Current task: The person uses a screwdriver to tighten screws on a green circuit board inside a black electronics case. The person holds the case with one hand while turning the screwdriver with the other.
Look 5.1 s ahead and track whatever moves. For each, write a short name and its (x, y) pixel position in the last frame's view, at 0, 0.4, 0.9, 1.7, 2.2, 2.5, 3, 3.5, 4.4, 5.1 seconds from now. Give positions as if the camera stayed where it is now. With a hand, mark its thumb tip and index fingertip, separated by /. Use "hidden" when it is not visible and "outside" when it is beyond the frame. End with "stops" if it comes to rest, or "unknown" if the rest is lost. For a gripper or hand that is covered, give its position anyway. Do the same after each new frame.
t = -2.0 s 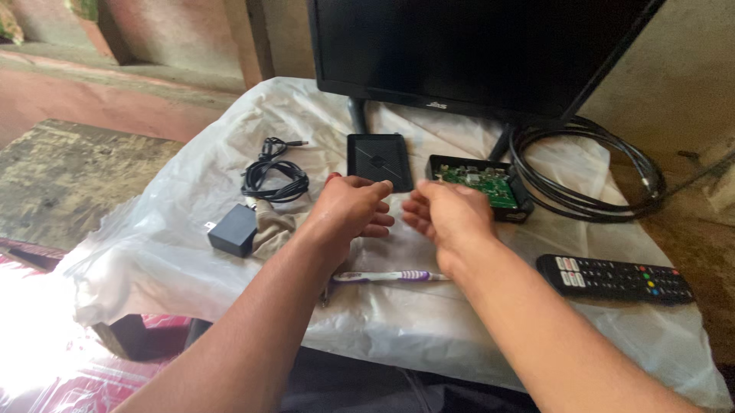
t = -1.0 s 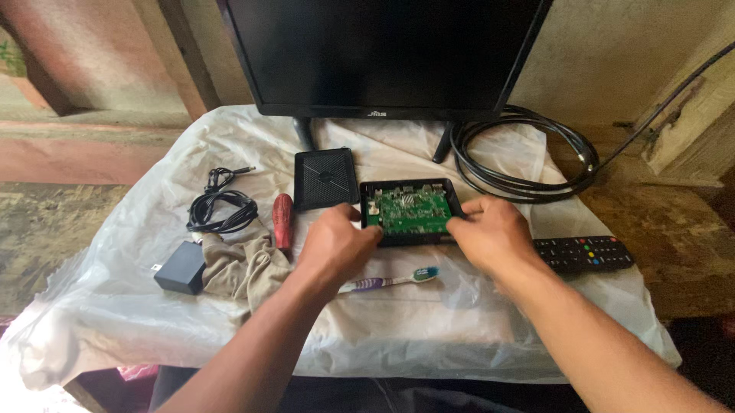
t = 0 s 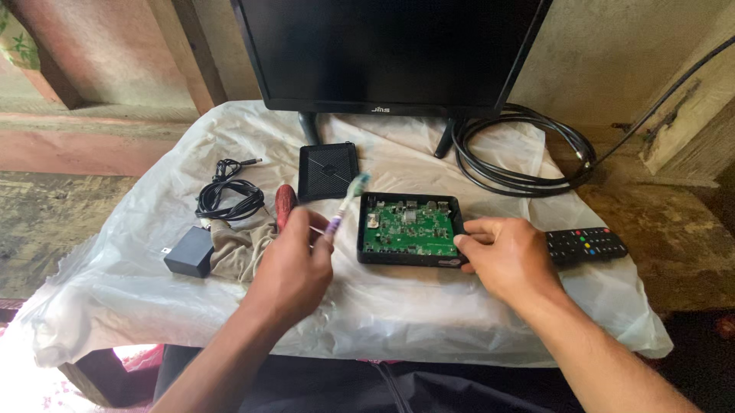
black case with green circuit board: (410, 229) (412, 240) (412, 245) (412, 246) (409, 244) (410, 245) (411, 252) stops
purple and white toothbrush: (335, 223) (344, 232) (351, 225) (348, 232) stops
red-handled screwdriver: (285, 213) (285, 213) (285, 213) (283, 213) (298, 184) (318, 162) (340, 156) (336, 161) (358, 187) (341, 171)
left hand: (329, 233)/(320, 228) (356, 235)/(355, 231) (337, 215)/(341, 206) (291, 185)/(278, 223) (306, 162)/(310, 171) (325, 143)/(332, 140) (348, 155)/(353, 140) (350, 166)/(358, 152) (396, 188)/(377, 179) (371, 162)/(376, 164)
right hand: (459, 239)/(464, 228) (461, 247)/(469, 237) (461, 248)/(472, 231) (447, 243)/(475, 221) (388, 270)/(437, 204) (398, 293)/(431, 204) (410, 306)/(456, 198) (412, 297)/(458, 208) (413, 295)/(461, 210) (414, 294)/(439, 233)

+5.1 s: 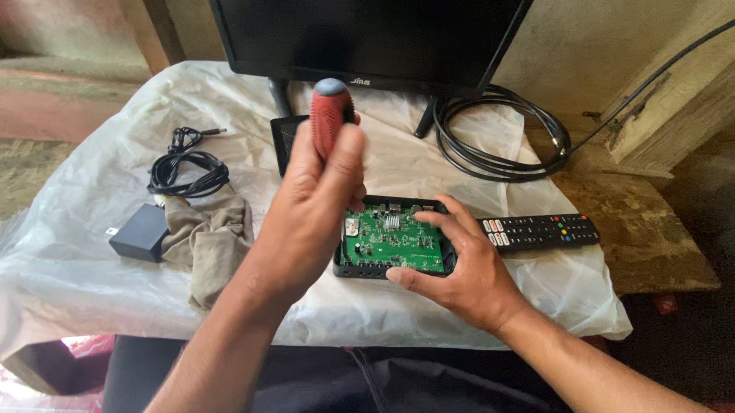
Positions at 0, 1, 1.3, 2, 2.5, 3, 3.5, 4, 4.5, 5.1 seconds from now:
red-handled screwdriver: (333, 149) (344, 156) (342, 151) (341, 159) (341, 161) (351, 164) (347, 167) (346, 166) (344, 164) (333, 163)
left hand: (356, 140)/(360, 143) (328, 123)/(357, 116) (374, 139)/(335, 122) (324, 110)/(347, 97) (325, 96)/(346, 91) (356, 103)/(362, 88) (337, 95)/(353, 99) (355, 107)/(353, 92) (341, 98)/(347, 94) (356, 109)/(318, 105)

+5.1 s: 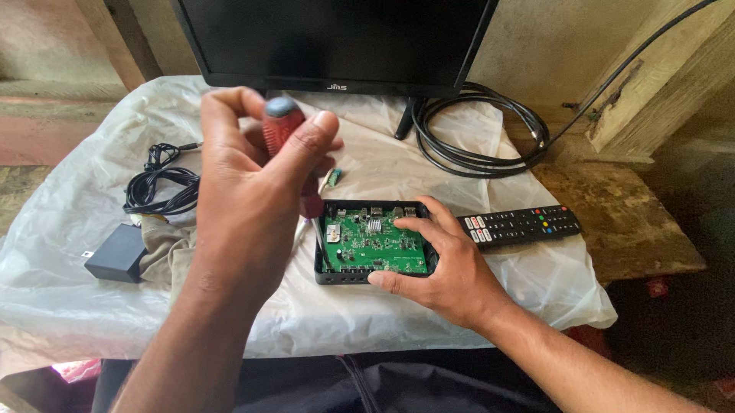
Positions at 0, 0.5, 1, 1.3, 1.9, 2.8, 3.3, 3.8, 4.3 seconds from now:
red-handled screwdriver: (301, 172) (300, 174) (297, 173) (311, 169) (312, 173) (305, 162) (321, 181) stops
left hand: (318, 117)/(281, 115) (322, 119)/(279, 113) (309, 111)/(277, 113) (283, 103)/(315, 94) (333, 131)/(302, 114) (336, 149)/(324, 115) (334, 119)/(327, 116) (329, 113)/(332, 99) (338, 120)/(334, 97)
right hand: (376, 285)/(399, 224) (376, 283)/(401, 226) (376, 283)/(401, 224) (377, 284)/(401, 226) (376, 285)/(400, 227) (375, 287)/(400, 229) (395, 256)/(400, 227) (404, 246)/(403, 226) (400, 251)/(401, 227)

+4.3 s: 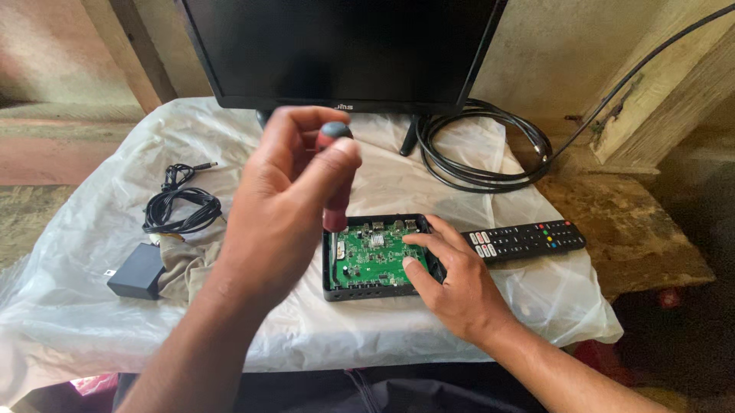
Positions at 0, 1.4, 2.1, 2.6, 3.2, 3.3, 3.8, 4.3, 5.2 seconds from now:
red-handled screwdriver: (335, 197) (328, 186) (332, 192) (327, 193) (327, 194) (327, 195) (324, 191) (329, 190) (322, 171)
left hand: (352, 145)/(347, 123) (318, 124)/(348, 117) (361, 141)/(333, 137) (343, 135)/(323, 127) (354, 145)/(317, 131) (356, 150)/(319, 131) (350, 141)/(323, 127) (363, 138)/(340, 138) (356, 124)/(324, 122)

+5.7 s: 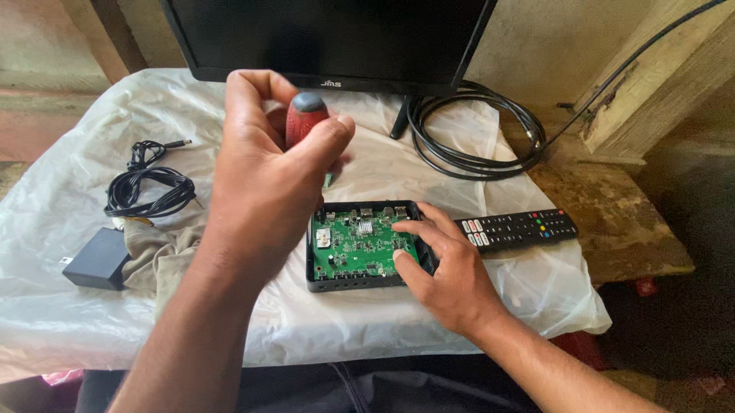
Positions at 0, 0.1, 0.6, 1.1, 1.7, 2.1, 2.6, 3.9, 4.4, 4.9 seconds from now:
red-handled screwdriver: (311, 158) (315, 172) (306, 172) (311, 162) (301, 160) (295, 154) (313, 162) (294, 176) (298, 171) (292, 169)
left hand: (342, 112)/(303, 96) (323, 97)/(311, 75) (294, 91)/(308, 82) (288, 96)/(308, 101) (263, 82)/(324, 94) (334, 111)/(299, 97) (346, 129)/(299, 113) (279, 96)/(307, 87) (290, 100)/(313, 96) (285, 94)/(307, 85)
right hand: (402, 256)/(400, 228) (401, 255)/(399, 227) (402, 256)/(400, 227) (403, 256)/(399, 227) (404, 258)/(399, 226) (402, 258)/(397, 227) (398, 259)/(396, 229) (414, 255)/(397, 231) (414, 254)/(397, 229) (417, 235)/(406, 207)

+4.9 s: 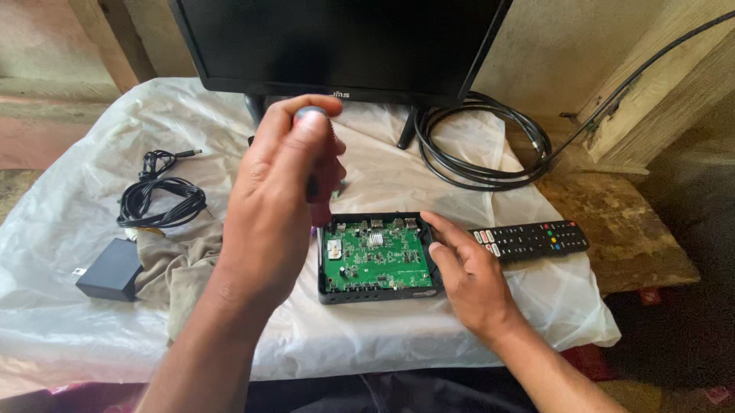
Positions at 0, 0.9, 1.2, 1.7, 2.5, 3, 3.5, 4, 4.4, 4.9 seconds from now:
left hand: (318, 115)/(336, 105) (301, 107)/(337, 109) (353, 136)/(317, 127) (354, 152)/(314, 137) (320, 133)/(346, 115) (326, 135)/(350, 126) (321, 134)/(344, 112) (303, 131)/(334, 110) (317, 138)/(314, 115) (312, 133)/(321, 124)

